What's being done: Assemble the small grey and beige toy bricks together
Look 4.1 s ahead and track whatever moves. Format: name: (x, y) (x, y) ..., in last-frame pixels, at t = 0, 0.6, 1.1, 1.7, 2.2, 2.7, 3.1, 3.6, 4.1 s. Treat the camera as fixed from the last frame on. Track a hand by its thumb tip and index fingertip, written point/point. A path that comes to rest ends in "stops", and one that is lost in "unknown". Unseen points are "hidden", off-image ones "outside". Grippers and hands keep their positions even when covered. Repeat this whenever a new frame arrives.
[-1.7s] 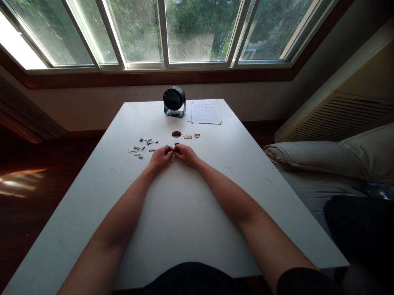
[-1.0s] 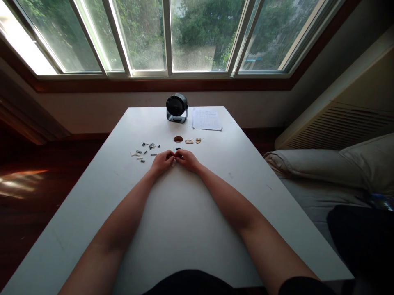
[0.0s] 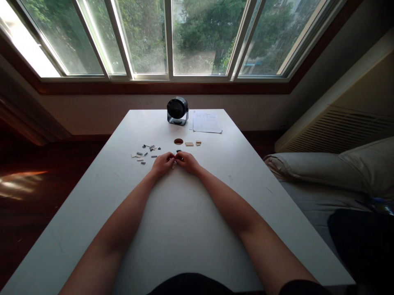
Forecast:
left hand: (174, 160)/(176, 159) (172, 157)/(173, 158) (169, 156)/(169, 157) (169, 157)/(170, 158) (170, 157)/(171, 158) (169, 157)/(171, 158) (144, 154)/(145, 152) (139, 156)/(139, 155) (141, 153)/(143, 153)
right hand: (177, 161)/(177, 161) (178, 161)/(177, 161) (178, 161)/(177, 161) (182, 154)/(183, 150) (181, 153)/(184, 145) (183, 150)/(186, 142) (183, 152)/(182, 153) (178, 163)/(178, 161) (177, 162)/(176, 163)

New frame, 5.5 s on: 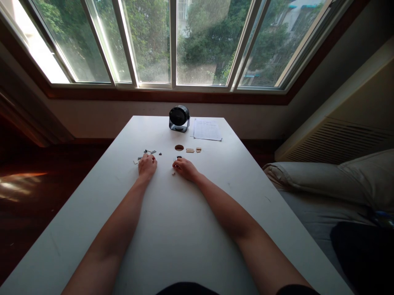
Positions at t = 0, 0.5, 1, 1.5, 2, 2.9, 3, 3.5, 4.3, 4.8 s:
long grey toy brick: hidden (156, 162) (156, 162) (161, 164) (166, 166) (168, 169) stops
left hand: (154, 159)/(155, 160) (155, 160)/(157, 160) (154, 160)/(156, 160) (160, 160)/(161, 160) (169, 165)/(170, 165) (160, 163)/(164, 160) stops

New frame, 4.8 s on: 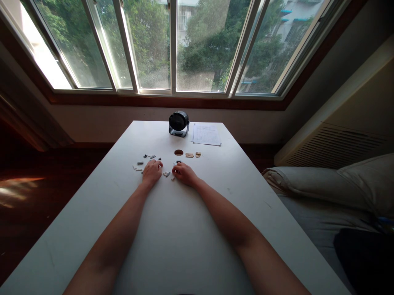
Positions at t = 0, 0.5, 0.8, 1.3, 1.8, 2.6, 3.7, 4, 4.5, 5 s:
left hand: (158, 168)/(162, 167) (159, 166)/(159, 167) (160, 166)/(162, 166) (158, 167)/(160, 166) (157, 167)/(160, 165) (160, 163)/(160, 164) (160, 165)/(159, 165) (162, 167)/(161, 167) (167, 169)/(167, 168) (170, 170)/(170, 170)

